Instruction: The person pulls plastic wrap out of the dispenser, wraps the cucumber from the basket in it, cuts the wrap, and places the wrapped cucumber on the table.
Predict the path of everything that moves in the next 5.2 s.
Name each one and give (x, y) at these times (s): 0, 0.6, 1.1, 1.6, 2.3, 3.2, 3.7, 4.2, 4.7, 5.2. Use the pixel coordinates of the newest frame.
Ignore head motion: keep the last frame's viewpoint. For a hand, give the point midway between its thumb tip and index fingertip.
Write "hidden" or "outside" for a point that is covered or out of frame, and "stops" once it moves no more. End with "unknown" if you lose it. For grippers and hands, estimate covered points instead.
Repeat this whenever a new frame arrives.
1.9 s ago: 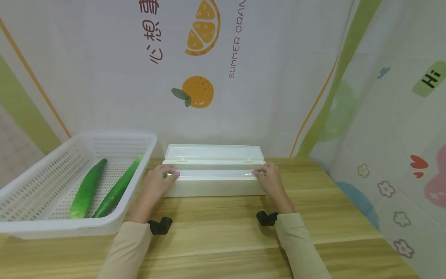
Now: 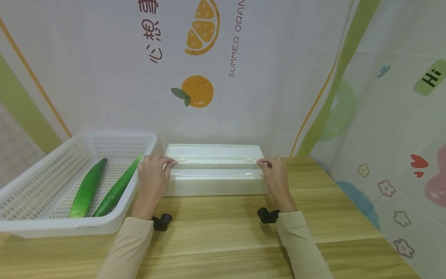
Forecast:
clear plastic wrap: (217, 167) (216, 166) (216, 164) (217, 162) (216, 159) (217, 154) (217, 153) (217, 152) stops
left hand: (171, 162) (170, 158) (170, 154) (168, 149) (166, 141) (163, 134) (161, 131) (158, 128) (153, 127) (151, 124)
right hand: (255, 163) (256, 158) (257, 156) (260, 152) (263, 148) (267, 142) (270, 139) (273, 137) (276, 135) (278, 134)

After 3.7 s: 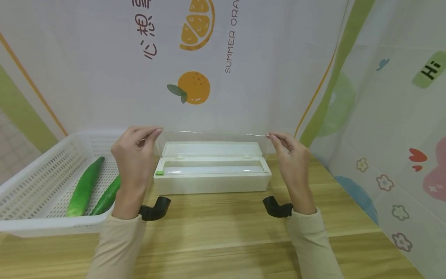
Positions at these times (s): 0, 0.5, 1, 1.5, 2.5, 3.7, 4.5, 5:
clear plastic wrap: (213, 150) (213, 149) (213, 148) (213, 146) (213, 145) (216, 188) (213, 230) (213, 231)
left hand: (155, 129) (152, 125) (147, 124) (144, 121) (139, 119) (130, 188) (156, 276) outside
right hand: (267, 136) (270, 133) (272, 131) (274, 130) (283, 128) (296, 205) (263, 259) (259, 265)

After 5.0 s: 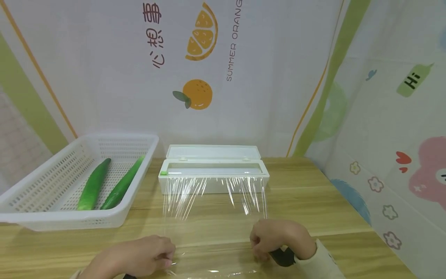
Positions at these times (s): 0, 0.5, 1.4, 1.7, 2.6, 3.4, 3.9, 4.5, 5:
green cucumber: (122, 186) (122, 186) (122, 186) (122, 186) (122, 186) (122, 186) (121, 182) (119, 177) (105, 165)
left hand: (164, 268) (168, 268) (166, 252) (164, 259) (112, 188) (109, 197) unknown
right hand: (256, 256) (252, 259) (258, 232) (259, 240) (117, 227) stops

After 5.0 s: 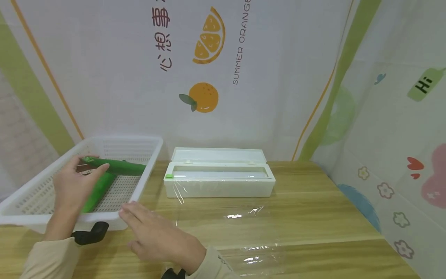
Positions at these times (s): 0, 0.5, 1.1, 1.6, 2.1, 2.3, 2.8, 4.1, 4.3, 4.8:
green cucumber: (115, 167) (108, 165) (133, 158) (209, 201) (225, 231) (224, 235) (223, 244) stops
left hand: (99, 163) (93, 149) (98, 148) (166, 191) (185, 231) (184, 235) (179, 250) (196, 246) stops
right hand: (120, 228) (119, 229) (176, 173) (241, 214) (258, 236) (257, 239) (257, 246) (243, 259) (243, 276) (242, 261)

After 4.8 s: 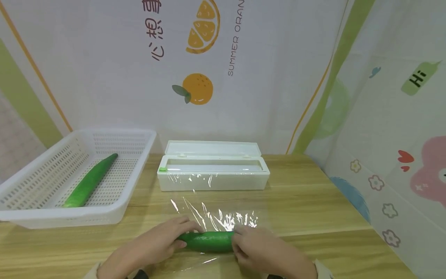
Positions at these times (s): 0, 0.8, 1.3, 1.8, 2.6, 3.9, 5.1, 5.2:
clear plastic wrap: (214, 222) (214, 215) (214, 211) (215, 209) (215, 209) stops
green cucumber: (217, 242) (217, 239) (216, 235) (216, 233) (217, 231) (218, 235) (217, 229) (217, 227)
left hand: (191, 240) (181, 242) (177, 232) (176, 228) (167, 226) (186, 237) (189, 233) (189, 231)
right hand: (237, 254) (232, 234) (254, 232) (252, 220) (249, 219) (252, 224) (238, 231) (238, 229)

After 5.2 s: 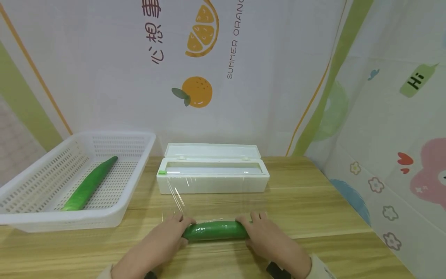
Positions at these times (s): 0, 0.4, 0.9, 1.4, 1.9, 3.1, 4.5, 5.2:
clear plastic wrap: (214, 208) (214, 206) (214, 204) (214, 201) (213, 200) (213, 196) (216, 191) (216, 191)
green cucumber: (216, 230) (215, 227) (214, 224) (214, 220) (213, 217) (213, 208) (221, 203) (221, 203)
left hand: (188, 234) (189, 230) (185, 228) (186, 220) (184, 219) (182, 206) (167, 189) (160, 194)
right hand: (238, 232) (237, 227) (240, 223) (239, 218) (240, 216) (237, 207) (181, 193) (156, 185)

